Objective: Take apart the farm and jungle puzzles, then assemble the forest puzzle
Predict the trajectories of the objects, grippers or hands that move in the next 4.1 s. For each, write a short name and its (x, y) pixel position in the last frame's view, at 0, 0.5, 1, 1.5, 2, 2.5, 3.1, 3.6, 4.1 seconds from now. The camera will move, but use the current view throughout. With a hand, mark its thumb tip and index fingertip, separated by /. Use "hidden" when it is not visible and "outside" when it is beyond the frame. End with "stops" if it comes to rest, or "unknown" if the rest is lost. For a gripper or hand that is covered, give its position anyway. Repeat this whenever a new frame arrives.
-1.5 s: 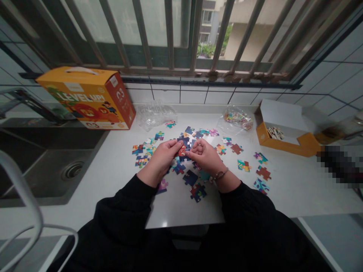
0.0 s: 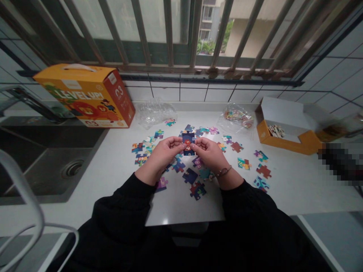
navy edge puzzle piece with orange patch: (188, 138) (183, 137) (180, 172) (196, 173) stops
navy puzzle piece with red animal: (189, 150) (185, 149) (180, 187) (198, 188) stops
red and teal puzzle piece: (221, 162) (221, 162) (221, 162) (221, 162) (222, 157) (232, 158) (211, 193) (203, 197) (210, 192)
dark puzzle piece with brown and green: (198, 190) (198, 190) (214, 188) (231, 186) stops
plain navy puzzle piece: (190, 176) (190, 176) (196, 175) (221, 171) stops
light turquoise puzzle piece: (205, 173) (205, 173) (211, 172) (219, 172) (228, 172) (238, 171) stops
left hand: (189, 146)/(185, 144) (187, 143)/(180, 149) (184, 178)/(174, 186) (200, 180)/(193, 186) (194, 184)/(197, 180) (193, 193)/(200, 181) (203, 206)/(202, 184) (195, 194)/(199, 190) (197, 198)/(200, 189)
right hand: (188, 146)/(193, 147) (192, 147)/(194, 147) (199, 194)/(189, 188) (225, 171)/(220, 169) (225, 159)/(217, 151) (227, 160)/(229, 158) (209, 189)/(214, 191) (207, 192)/(201, 187) (212, 193)/(214, 180)

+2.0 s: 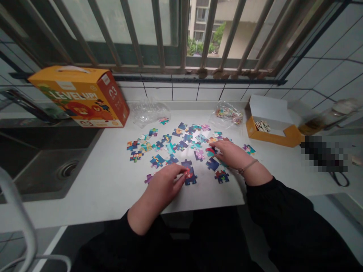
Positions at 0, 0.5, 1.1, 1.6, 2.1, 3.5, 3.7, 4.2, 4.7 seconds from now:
red and teal puzzle piece: (211, 150) (218, 150) (198, 181) (193, 186) (199, 182) (193, 192) stops
light turquoise puzzle piece: (218, 164) (226, 164) stops
left hand: (186, 176)/(188, 173) (185, 184)/(191, 173) (194, 195)/(192, 176) (186, 185)/(190, 181) (189, 189)/(191, 180) (187, 187)/(189, 184) (187, 187)/(191, 185) (190, 189)/(193, 187) (188, 186)/(191, 181)
right hand: (216, 154)/(209, 147) (217, 154)/(219, 152) (198, 179)/(204, 182) (197, 183)/(192, 179) (202, 183)/(205, 172) (196, 195)/(199, 198) (198, 196)/(195, 195) (198, 196)/(193, 193) (196, 196)/(192, 193)

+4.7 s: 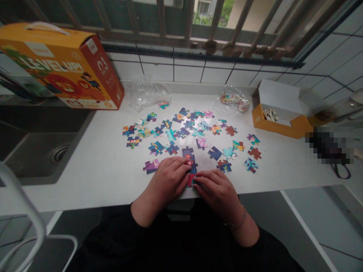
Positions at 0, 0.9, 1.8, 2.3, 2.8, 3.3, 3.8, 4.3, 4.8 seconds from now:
navy edge puzzle piece with orange patch: (188, 153) (188, 153) (184, 148) (183, 143) stops
navy puzzle piece with red animal: (191, 165) (191, 165) (187, 158) (184, 155) stops
red and teal puzzle piece: (192, 180) (190, 178) (190, 172) (186, 167) stops
left hand: (188, 175)/(192, 169) (183, 150)/(183, 139) (190, 176)/(191, 169) (165, 173)/(158, 187) (168, 169)/(159, 184) (169, 169)/(160, 183) stops
right hand: (197, 185)/(193, 181) (196, 149)/(192, 139) (202, 179)/(200, 179) (201, 180)/(205, 190) (202, 180)/(206, 192) (220, 173)/(221, 183) (248, 170)/(254, 161) (249, 165)/(252, 164) (210, 132)/(212, 129)

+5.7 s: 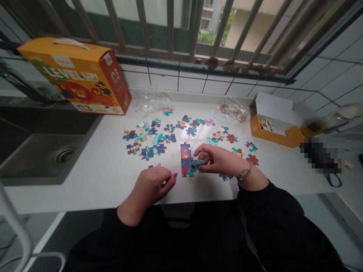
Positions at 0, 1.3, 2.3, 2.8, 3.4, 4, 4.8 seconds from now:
teal leafy corner puzzle piece: (196, 164) (189, 183) (190, 183) (189, 183) (189, 186) stops
blue leaf-patterned puzzle piece: hidden hidden hidden hidden (217, 156) (201, 178) (199, 184)
left hand: (174, 174)/(166, 186) (186, 192)/(187, 180) (184, 189)/(188, 180) (186, 191)/(190, 179) (189, 190)/(191, 182) stops
right hand: (199, 169)/(196, 159) (193, 191)/(191, 186) (194, 192)/(192, 188) (195, 190)/(191, 187) (214, 161)/(220, 150) (199, 185)/(202, 174) (201, 190)/(196, 178)

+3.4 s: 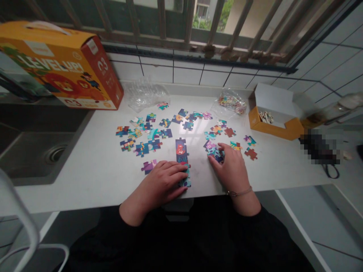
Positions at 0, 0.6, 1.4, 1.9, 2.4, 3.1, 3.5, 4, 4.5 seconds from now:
blue leaf-patterned puzzle piece: (214, 150) (197, 174) (196, 180) (197, 178) (194, 177) (193, 179) stops
right hand: (211, 155)/(217, 145) (195, 181)/(199, 169) (198, 186)/(193, 173) (197, 171)/(200, 173) (196, 170)/(203, 176) (198, 173)/(205, 181) (200, 174)/(205, 184) (200, 176)/(203, 183) (205, 176)/(205, 181)

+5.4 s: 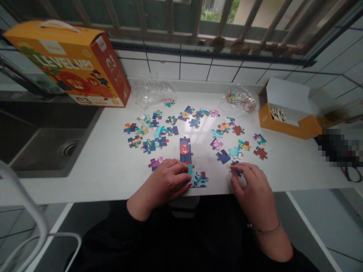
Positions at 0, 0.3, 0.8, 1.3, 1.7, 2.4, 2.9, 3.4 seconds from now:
left hand: (188, 181)/(189, 181) (157, 171)/(154, 159) (156, 170)/(153, 165) (156, 169)/(151, 167) (160, 161)/(160, 153) (168, 157)/(168, 144) (197, 183)/(202, 171) (191, 175)/(198, 166)
right hand: (234, 175)/(230, 170) (212, 181)/(206, 178) (208, 180)/(203, 179) stops

